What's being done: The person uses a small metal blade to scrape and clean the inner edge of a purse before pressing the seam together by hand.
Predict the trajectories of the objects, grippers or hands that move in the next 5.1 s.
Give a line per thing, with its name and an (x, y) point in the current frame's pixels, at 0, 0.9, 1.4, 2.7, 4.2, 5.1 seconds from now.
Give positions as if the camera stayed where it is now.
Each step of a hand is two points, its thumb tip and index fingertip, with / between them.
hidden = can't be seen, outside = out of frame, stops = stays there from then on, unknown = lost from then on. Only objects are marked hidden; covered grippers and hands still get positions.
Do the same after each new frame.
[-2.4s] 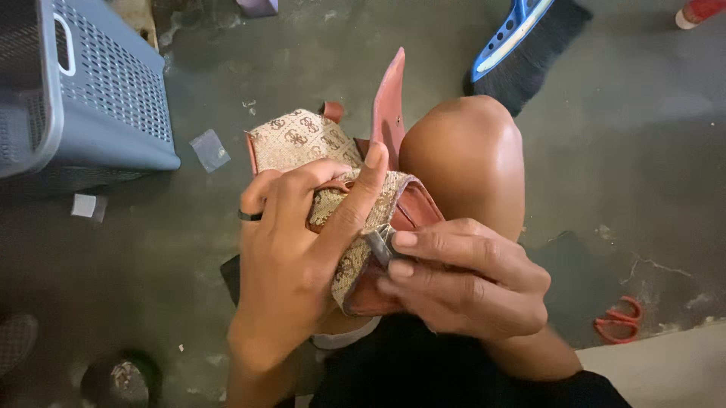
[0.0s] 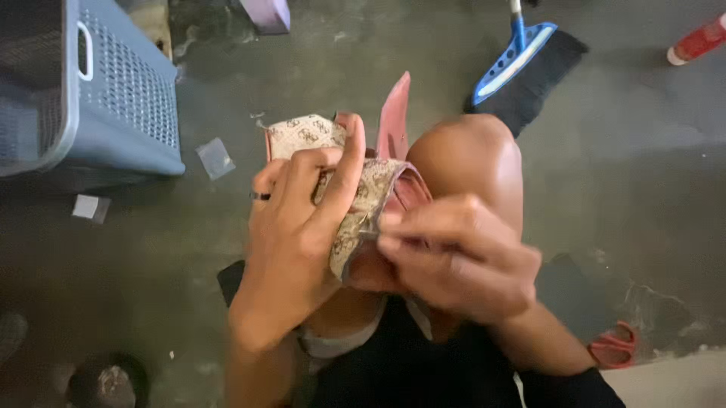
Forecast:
beige patterned purse with red-brown leather trim: (363, 202) (364, 189) (363, 191) (362, 197) (358, 189) (356, 188)
small flat gray blade: (370, 232) (377, 218) (371, 223) (355, 254) (378, 185) (426, 147)
left hand: (392, 223)/(352, 119) (391, 212)/(354, 112) (386, 222)/(350, 107) (389, 223)/(354, 119) (386, 208)/(348, 110) (380, 208)/(344, 114)
right hand: (394, 231)/(384, 228) (400, 217)/(389, 219) (437, 190)/(417, 198) (386, 261)/(375, 241) (409, 193)/(388, 197) (442, 170)/(445, 188)

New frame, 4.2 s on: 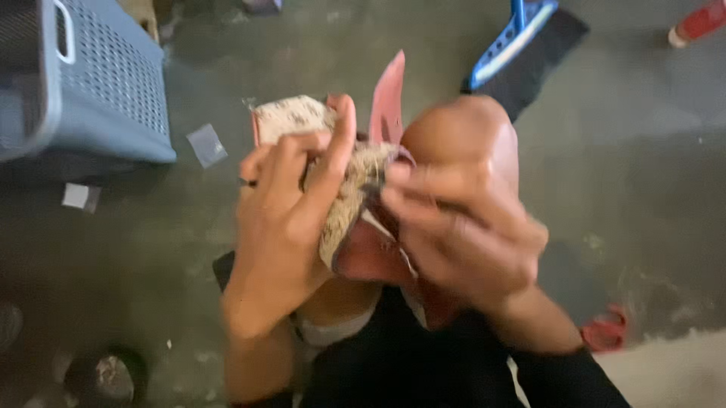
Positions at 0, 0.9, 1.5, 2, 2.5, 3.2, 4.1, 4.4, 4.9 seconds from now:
beige patterned purse with red-brown leather trim: (355, 193) (353, 192) (360, 197) (364, 200) (369, 200) (368, 198) stops
small flat gray blade: (374, 189) (423, 152) (461, 214) (446, 221) (438, 252) (432, 243) (442, 235) (439, 234) (433, 238)
left hand: (383, 212)/(346, 115) (377, 212)/(342, 118) (362, 203)/(343, 122) (357, 218)/(347, 137) (359, 202)/(357, 143) (346, 195)/(357, 148) (345, 190)/(357, 146) (363, 201)/(359, 146) (365, 203)/(357, 143)
right hand: (405, 198)/(384, 201) (439, 175)/(442, 193) (478, 211)/(478, 223) (464, 217)/(464, 211) (467, 240)/(418, 195) (450, 246)/(378, 234) (469, 223)/(433, 201) (445, 240)/(387, 226) (430, 224)/(375, 239)

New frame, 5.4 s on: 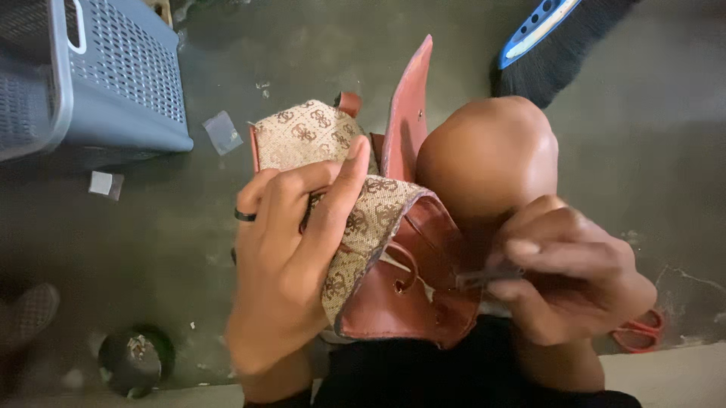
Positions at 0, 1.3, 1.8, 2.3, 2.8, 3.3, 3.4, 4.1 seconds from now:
beige patterned purse with red-brown leather trim: (364, 213) (336, 243) (344, 233) (348, 228) (329, 217) (326, 214) stops
small flat gray blade: (485, 275) (388, 342) (463, 300) (397, 217) (365, 215) (315, 255) (328, 245) (333, 244)
left hand: (369, 219)/(357, 148) (355, 283)/(355, 154) (430, 394)/(318, 219) (345, 293)/(342, 191) (332, 282)/(326, 168) (331, 277)/(331, 170) (330, 273)/(333, 169) (328, 268)/(334, 162)
right hand: (496, 282)/(536, 248) (396, 359)/(403, 314) (490, 294)/(496, 286) (403, 218)/(413, 188) (362, 207)/(382, 188) (319, 241)/(333, 223) (334, 232)/(347, 214) (345, 214)/(354, 218)

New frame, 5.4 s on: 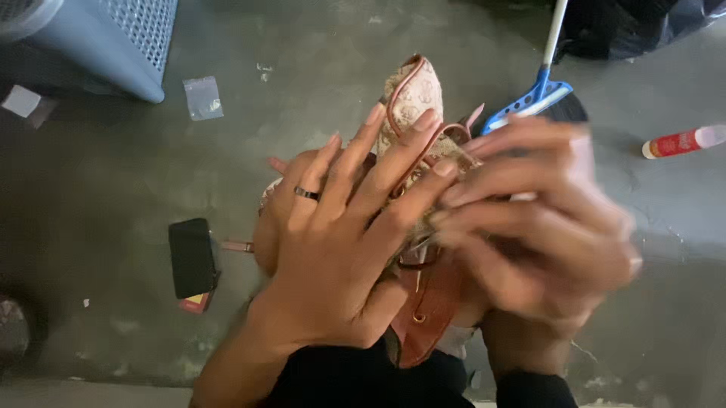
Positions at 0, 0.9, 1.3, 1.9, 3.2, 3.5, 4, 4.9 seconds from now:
beige patterned purse with red-brown leather trim: (422, 211) (437, 208) (444, 208) (448, 200) (471, 204) (464, 204) (461, 202) (457, 200)
small flat gray blade: (424, 238) (465, 249) (571, 216) (516, 301) (466, 272) (450, 266) (484, 241) (458, 253)
left hand: (397, 269)/(451, 168) (400, 278)/(449, 169) (407, 274)/(441, 172) (434, 262)/(434, 149) (448, 306)/(453, 237) (439, 297)/(452, 231) (444, 294)/(451, 224) (442, 285)/(450, 212)
right hand: (455, 220)/(459, 216) (480, 243)/(487, 235) (602, 217)/(603, 205) (509, 315)/(554, 280) (436, 305)/(491, 288) (448, 290)/(457, 277) (525, 234)/(486, 240) (496, 270)/(469, 249)

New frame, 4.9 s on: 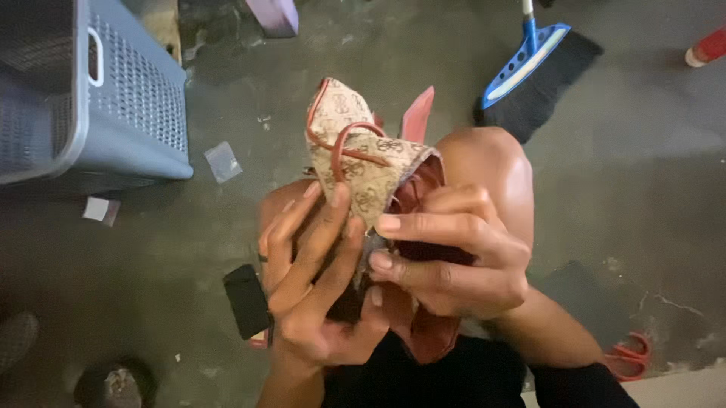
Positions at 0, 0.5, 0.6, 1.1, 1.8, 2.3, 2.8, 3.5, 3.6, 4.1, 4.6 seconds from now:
small flat gray blade: (372, 252) (375, 231) (377, 229) (379, 237) (371, 251) (369, 239) (371, 198) (401, 158) (372, 232) (364, 238) (382, 194)
left hand: (376, 283)/(363, 214) (374, 278)/(360, 209) (373, 281)/(363, 211) (375, 291)/(365, 215) (366, 287)/(359, 219) (363, 278)/(358, 217) (363, 277)/(356, 214) (363, 283)/(357, 212) (367, 278)/(357, 215) (364, 280)/(357, 218) (370, 282)/(362, 213)
right hand: (407, 259)/(387, 244) (393, 252)/(374, 247) (391, 232)/(376, 239) (411, 212)/(387, 215) (389, 260)/(378, 248) (382, 242)/(367, 247) (392, 218)/(364, 225) (410, 196)/(393, 202) (419, 219)/(398, 220) (394, 233)/(371, 246) (383, 226)/(379, 235)

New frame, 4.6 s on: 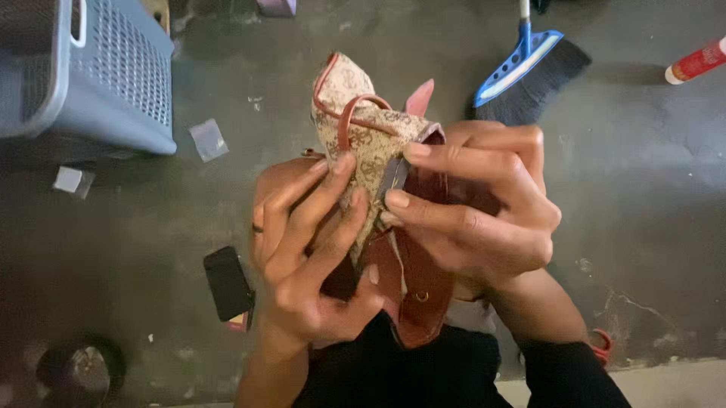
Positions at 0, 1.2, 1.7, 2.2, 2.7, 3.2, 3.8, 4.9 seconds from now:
small flat gray blade: (392, 180) (371, 227) (371, 232) (389, 181) (486, 166) (401, 171) (403, 150) (383, 197)
right hand: (392, 210)/(386, 220) (406, 217)/(378, 219) (399, 210)/(382, 219) (410, 193)/(390, 210) (478, 209)/(494, 195) (398, 198)/(406, 192) (399, 180)/(387, 195) (399, 201)/(378, 213)

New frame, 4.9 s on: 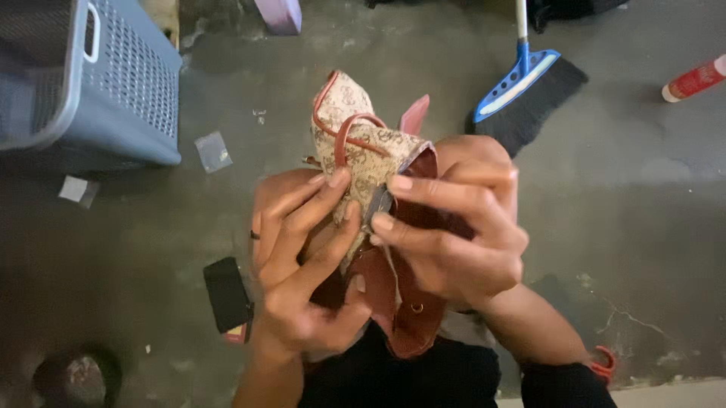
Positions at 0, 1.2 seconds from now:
right hand: (396, 211)/(375, 222) (428, 215)/(379, 209)

